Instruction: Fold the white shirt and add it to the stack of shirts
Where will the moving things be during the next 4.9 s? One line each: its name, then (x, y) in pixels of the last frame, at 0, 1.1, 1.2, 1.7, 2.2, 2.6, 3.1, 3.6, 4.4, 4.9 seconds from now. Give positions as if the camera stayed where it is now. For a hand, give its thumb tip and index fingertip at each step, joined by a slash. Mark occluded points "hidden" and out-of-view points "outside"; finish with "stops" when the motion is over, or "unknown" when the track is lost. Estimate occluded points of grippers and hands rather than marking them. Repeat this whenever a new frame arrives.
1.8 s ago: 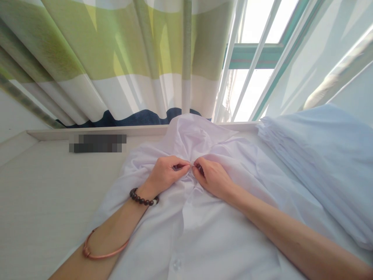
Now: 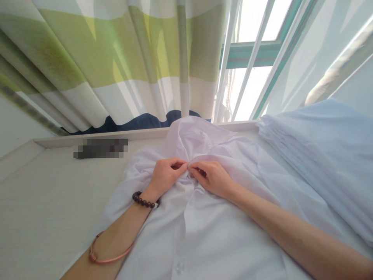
white button-up shirt: (195, 208) (195, 208) (195, 208) (195, 208) (195, 208) (196, 203) (203, 207) (210, 217) (208, 211) (202, 211)
left hand: (189, 165)/(189, 166) (189, 166)/(189, 170) (188, 166)/(189, 169) (190, 167)/(190, 168) (188, 166)/(189, 170) (167, 153)/(165, 140) (173, 153)/(168, 160) unknown
right hand: (193, 170)/(190, 174) (192, 170)/(193, 175) (191, 172)/(193, 176) (193, 168)/(193, 174) (197, 162)/(200, 165) (222, 151)/(217, 133) (230, 126)/(229, 132) (229, 141)/(231, 141) (225, 131)/(225, 132) (224, 153)/(223, 154)

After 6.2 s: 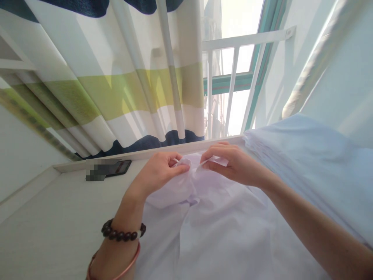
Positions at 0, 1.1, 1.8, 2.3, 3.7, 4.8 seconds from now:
left hand: (190, 167)/(185, 169) (192, 172)/(193, 180) (191, 170)/(192, 177) (188, 165)/(185, 180) (190, 170)/(185, 181) (190, 172)/(189, 174)
right hand: (205, 164)/(203, 166) (200, 168)/(197, 170) (199, 166)/(195, 169) (195, 172)/(191, 168) (193, 172)/(191, 172) (195, 172)/(192, 172)

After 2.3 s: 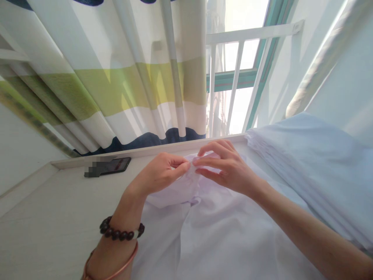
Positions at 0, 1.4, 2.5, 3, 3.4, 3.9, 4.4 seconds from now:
left hand: (190, 164)/(187, 179) (193, 169)/(187, 180) (193, 171)/(191, 173) (192, 173)/(190, 175) (191, 176)/(188, 174) (191, 173)/(188, 176) (189, 173)/(186, 171)
right hand: (198, 171)/(194, 167) (196, 171)/(194, 171) (198, 171)/(194, 172) stops

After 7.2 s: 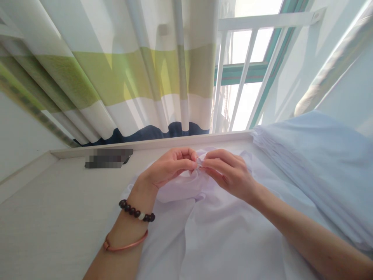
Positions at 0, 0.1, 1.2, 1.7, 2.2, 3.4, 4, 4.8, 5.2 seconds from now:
white button-up shirt: (201, 215) (201, 215) (201, 209) (197, 206) (197, 193) (210, 199) (205, 205) (207, 207) (202, 206)
left hand: (199, 166)/(196, 163) (199, 166)/(196, 163) (193, 151)/(188, 155) (183, 167)/(181, 165) (188, 168)/(196, 162) (179, 170)/(181, 157) (190, 161)/(190, 146) (201, 155)/(194, 165) (197, 148)/(191, 158)
right hand: (205, 168)/(202, 169) (206, 167)/(202, 169) (215, 155)/(205, 149) (212, 161)/(215, 143) (216, 161)/(210, 152) (218, 146)/(215, 150) (215, 147)/(206, 147) (218, 144)/(215, 149) (216, 147)/(208, 147)

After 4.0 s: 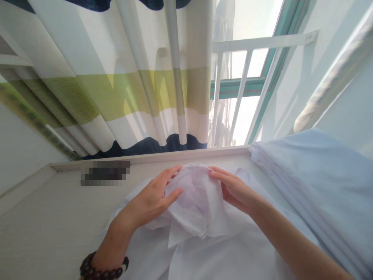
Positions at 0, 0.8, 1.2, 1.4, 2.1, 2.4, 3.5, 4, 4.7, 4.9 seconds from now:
white button-up shirt: (195, 243) (195, 248) (190, 246) (191, 248) (192, 255) (192, 252) (192, 242) (191, 245) (191, 242) (190, 242)
left hand: (182, 188)/(184, 169) (192, 184)/(186, 193) (188, 178)/(182, 186) (184, 185)/(170, 181) (178, 186)/(173, 180) (176, 174)/(183, 170) (179, 182)/(176, 175) (179, 197)/(168, 194) (169, 175)/(164, 181) (167, 179)/(163, 181)
right hand: (207, 173)/(199, 171) (210, 173)/(207, 176) (209, 174)/(200, 173) (208, 179)/(198, 171) (212, 173)/(206, 183) (213, 169)/(209, 170) (215, 167)/(230, 177) (218, 178)/(210, 183) (224, 163)/(223, 170) (224, 160)/(220, 170)

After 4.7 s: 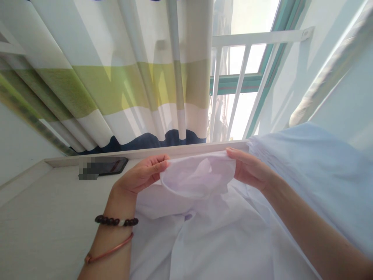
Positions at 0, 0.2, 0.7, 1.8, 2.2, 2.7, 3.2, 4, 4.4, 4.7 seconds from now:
left hand: (171, 163)/(165, 170) (169, 166)/(165, 169) (162, 155)/(161, 158) (180, 181)/(178, 162) (191, 172)/(189, 172) (200, 175)/(195, 184) (198, 184)/(200, 190) (198, 184)/(200, 189) (198, 177)/(198, 183) (195, 171)/(195, 176)
right hand: (225, 151)/(223, 158) (224, 149)/(220, 159) (225, 147)/(219, 153) (213, 186)/(205, 175) (213, 192)/(200, 194) (204, 187)/(203, 186) (208, 184)/(204, 184) (201, 179)/(207, 180) (203, 175)/(202, 178) (198, 178)/(196, 173)

